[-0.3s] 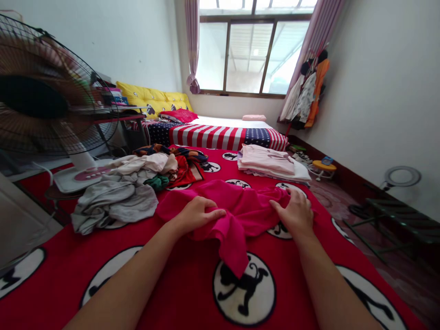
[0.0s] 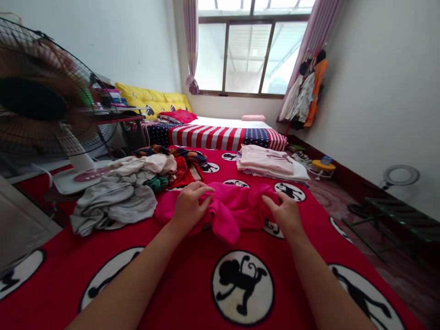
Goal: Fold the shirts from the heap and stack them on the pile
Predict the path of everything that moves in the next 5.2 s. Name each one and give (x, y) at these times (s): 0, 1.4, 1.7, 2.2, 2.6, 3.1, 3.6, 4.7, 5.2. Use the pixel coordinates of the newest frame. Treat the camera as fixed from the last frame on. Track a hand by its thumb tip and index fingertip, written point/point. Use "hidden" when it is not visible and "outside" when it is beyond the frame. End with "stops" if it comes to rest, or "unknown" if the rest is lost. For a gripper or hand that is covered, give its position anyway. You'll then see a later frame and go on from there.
bright pink T-shirt: (230, 208) (192, 220) (196, 223) (201, 226) (216, 227) (202, 242) (223, 227) (206, 223) (223, 202)
left hand: (214, 197)/(216, 193) (146, 169)/(153, 164) (190, 195)/(194, 171) unknown
right hand: (262, 197)/(265, 202) (233, 215)/(230, 203) (229, 219)/(225, 209) (220, 229)/(222, 201) unknown

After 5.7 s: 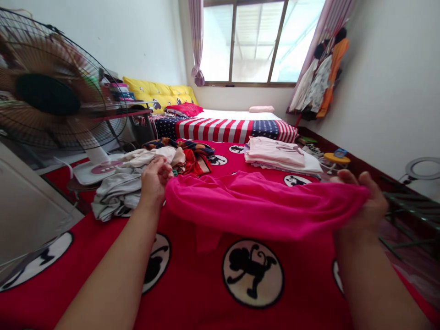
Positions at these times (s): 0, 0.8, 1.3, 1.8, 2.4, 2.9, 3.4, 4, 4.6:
bright pink T-shirt: (258, 205) (238, 222) (237, 223) (242, 178) (239, 180) (238, 178) (237, 179) stops
left hand: (165, 160)/(169, 162) (193, 177)/(193, 172) (201, 193)/(203, 187) (201, 162)/(196, 149) (223, 225)/(223, 201) (209, 188)/(208, 187) (226, 241)/(227, 220) (209, 182)/(208, 181) (211, 186)/(210, 181)
right hand: (356, 173)/(334, 174) (296, 179)/(291, 179) (272, 196)/(274, 195) (294, 180)/(311, 164) (277, 203)/(285, 203) (294, 188)/(294, 190) (273, 197)/(273, 192) (270, 200)/(274, 180) (270, 199)/(286, 182)

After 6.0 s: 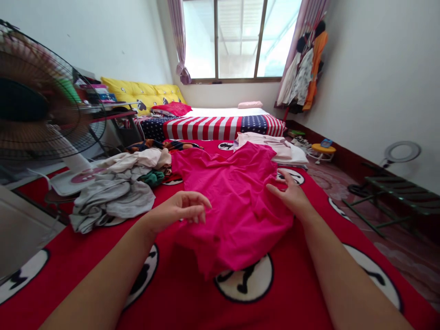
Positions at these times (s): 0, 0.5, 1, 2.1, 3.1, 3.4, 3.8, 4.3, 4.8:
bright pink T-shirt: (234, 204) (234, 205) (204, 201) (226, 238) (222, 231) (219, 229) (239, 223) (234, 224) (229, 222)
left hand: (205, 209)/(210, 210) (200, 209)/(204, 197) unknown
right hand: (267, 185)/(277, 170) (276, 184)/(275, 187) (253, 210)/(243, 194) (273, 192)/(263, 189) (235, 194)/(229, 189) (249, 186)/(244, 180) (301, 186)/(300, 184) (246, 186)/(245, 177) (259, 176)/(261, 168)

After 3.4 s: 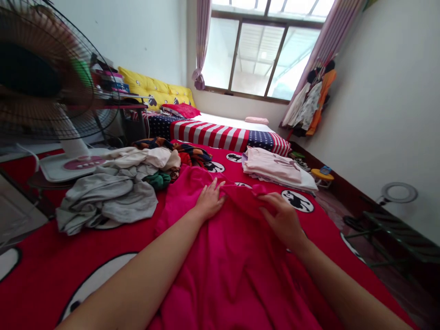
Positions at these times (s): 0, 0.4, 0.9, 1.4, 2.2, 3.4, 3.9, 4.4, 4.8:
bright pink T-shirt: (227, 252) (244, 246) (240, 246) (234, 243) (237, 241) (236, 238) (237, 239) (239, 241) (240, 243)
left hand: (227, 195)/(224, 183) (223, 196)/(223, 185) (227, 198)/(224, 187) (223, 193)/(219, 180) (210, 175)/(211, 171) (218, 201)/(213, 187) (218, 200)/(213, 187) unknown
right hand: (264, 207)/(259, 200) (311, 215)/(309, 212) (256, 205)/(254, 194) (269, 196)/(271, 188) (277, 195)/(280, 194) (266, 195)/(266, 190) unknown

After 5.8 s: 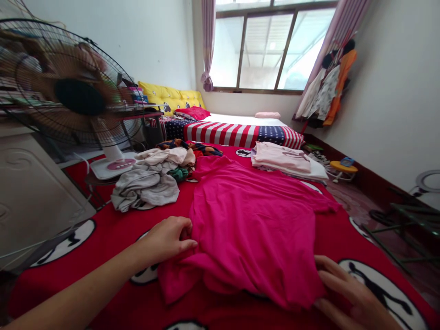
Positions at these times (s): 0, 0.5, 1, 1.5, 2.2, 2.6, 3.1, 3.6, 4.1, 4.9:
left hand: (196, 242)/(189, 240) (184, 217)/(182, 209) (214, 216)/(213, 211) (231, 320)/(248, 311) (281, 295)/(300, 270) (254, 195)/(248, 180) (252, 198)/(245, 184) (251, 199)/(234, 178) (249, 195)/(237, 178) (249, 197)/(241, 182)
right hand: (316, 299)/(309, 284) (364, 262)/(358, 245) (315, 236)/(310, 235) (309, 257)/(321, 270) (320, 206)/(318, 207) (273, 185)/(272, 178) (266, 181)/(265, 173) (235, 176)/(233, 170) (248, 174)/(246, 167) (310, 187)/(311, 187)

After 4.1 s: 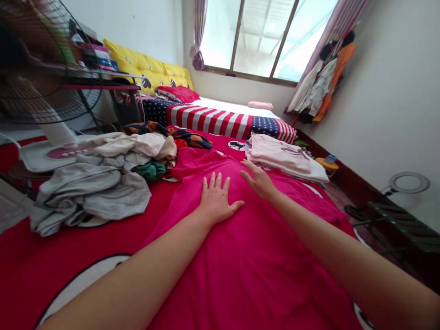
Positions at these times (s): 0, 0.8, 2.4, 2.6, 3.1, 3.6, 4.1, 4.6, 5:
bright pink T-shirt: (244, 231) (244, 228) (248, 247) (248, 244) (249, 230) (248, 230) (247, 230) (247, 230) (238, 232)
right hand: (244, 174)/(241, 164) (311, 190)/(311, 190) outside/(357, 286) (324, 271)/(302, 229) (268, 172)/(264, 171) unknown

